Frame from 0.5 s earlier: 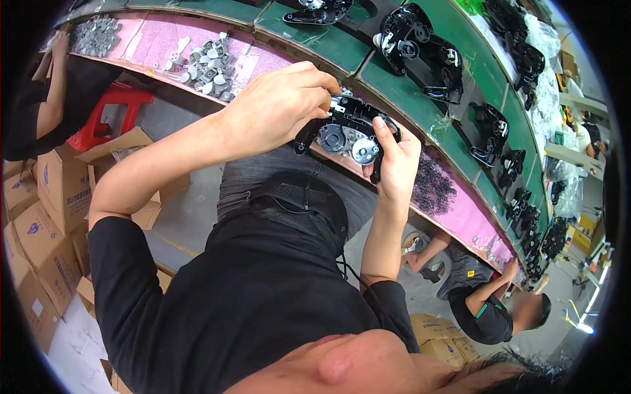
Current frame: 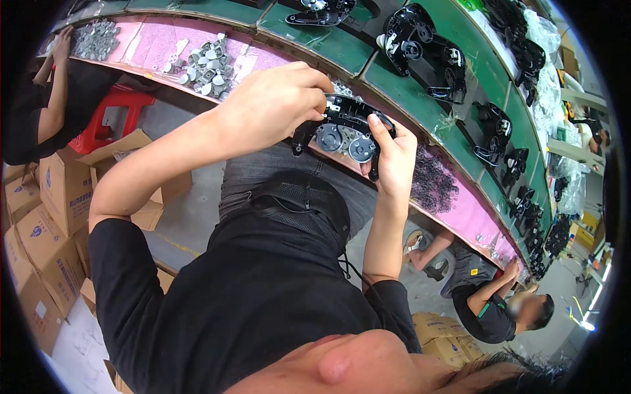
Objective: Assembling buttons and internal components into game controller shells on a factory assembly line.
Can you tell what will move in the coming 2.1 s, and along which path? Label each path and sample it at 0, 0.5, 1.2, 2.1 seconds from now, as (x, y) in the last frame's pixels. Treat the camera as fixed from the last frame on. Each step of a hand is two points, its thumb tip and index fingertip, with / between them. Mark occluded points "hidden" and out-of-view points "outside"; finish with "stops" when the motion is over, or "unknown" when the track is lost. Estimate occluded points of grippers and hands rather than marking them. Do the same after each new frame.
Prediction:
black game controller shell: (347, 124) (341, 118) outside outside
left hand: (314, 110)/(318, 101) (310, 106)/(315, 88) (232, 26)/(237, 17) (353, 138)/(362, 120)
right hand: (373, 113)/(364, 110) (374, 109)/(367, 99) (404, 143)/(406, 140) (371, 131)/(369, 124)

